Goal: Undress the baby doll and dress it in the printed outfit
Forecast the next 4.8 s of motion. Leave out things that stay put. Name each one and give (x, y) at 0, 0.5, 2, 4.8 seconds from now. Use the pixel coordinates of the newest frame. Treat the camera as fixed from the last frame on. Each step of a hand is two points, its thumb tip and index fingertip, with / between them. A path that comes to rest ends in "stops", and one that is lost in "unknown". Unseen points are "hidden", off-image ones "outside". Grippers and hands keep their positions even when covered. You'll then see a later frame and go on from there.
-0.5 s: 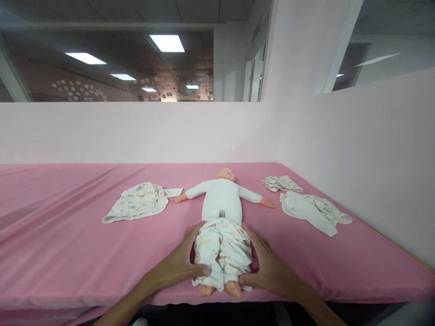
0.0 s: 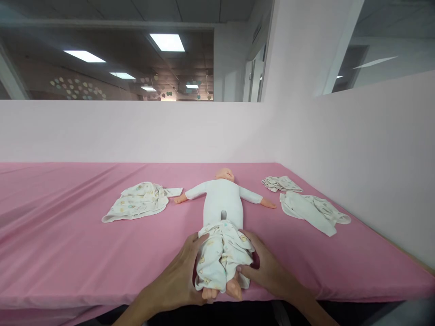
printed baby pants: (223, 256) (225, 256) (246, 311) hidden
left hand: (212, 304)/(207, 229) (216, 294)/(205, 230) (172, 268)/(186, 240) unknown
right hand: (243, 267)/(240, 229) (238, 289)/(242, 234) (316, 300)/(292, 261) (299, 223)/(296, 220)

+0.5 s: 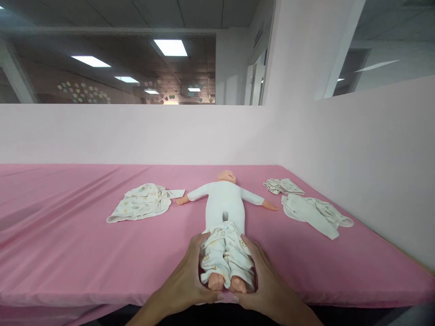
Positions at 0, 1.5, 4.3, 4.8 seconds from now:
printed baby pants: (226, 256) (248, 304) hidden (100, 234)
cream printed baby shirt: (143, 203) (143, 203) hidden (121, 199)
left hand: (218, 295)/(207, 232) (178, 265)/(191, 239) unknown
right hand: (239, 290)/(243, 235) (314, 296)/(292, 260) (300, 225)/(297, 222) (307, 200)/(306, 199)

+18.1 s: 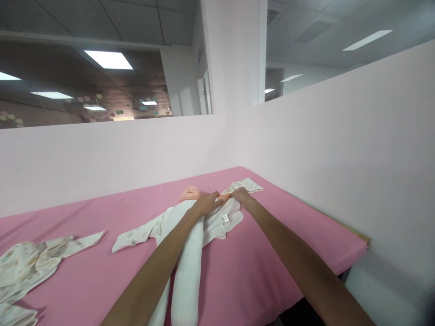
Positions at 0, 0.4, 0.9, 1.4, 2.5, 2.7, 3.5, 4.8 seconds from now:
baby doll: (186, 234) (184, 235) (181, 240) (171, 245) (170, 253) stops
white baby jacket with printed sleeves: (217, 220) (218, 219) (216, 221) (213, 225) (211, 227) (210, 227) (187, 230) (185, 228)
left hand: (222, 201)/(219, 201) (220, 204)/(220, 200) (215, 209)/(217, 210) (165, 218)/(165, 221) (165, 229)/(165, 232) (166, 230)/(166, 234) (179, 218)/(172, 211) (177, 202)/(180, 202)
right hand: (230, 197)/(230, 196) (223, 195)/(224, 196) (217, 196)/(216, 200) (218, 235)/(216, 233) (206, 230)/(207, 224) (206, 230)/(206, 225) (183, 224)/(189, 218) (185, 196)/(182, 198)

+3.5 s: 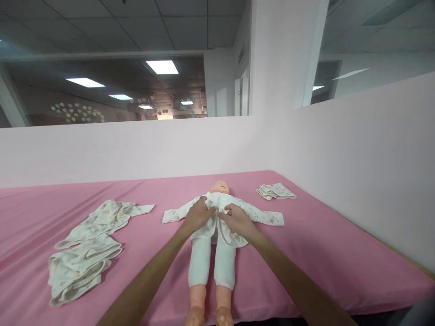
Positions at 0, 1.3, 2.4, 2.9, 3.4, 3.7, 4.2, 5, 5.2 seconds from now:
left hand: (215, 206)/(209, 199) (212, 192)/(214, 193) (213, 194)/(215, 194) (214, 192)/(214, 195) (215, 198)/(212, 194) (215, 205)/(213, 204) (211, 202)/(214, 201) (212, 203)/(215, 206) (212, 203)/(214, 206)
right hand: (219, 211)/(223, 208) (220, 189)/(216, 190) (216, 193)/(211, 194) (216, 196)/(213, 193) (220, 201)/(217, 201) (223, 202)/(222, 205) (222, 200)/(218, 200) (219, 202)/(214, 201) (217, 203)/(212, 202)

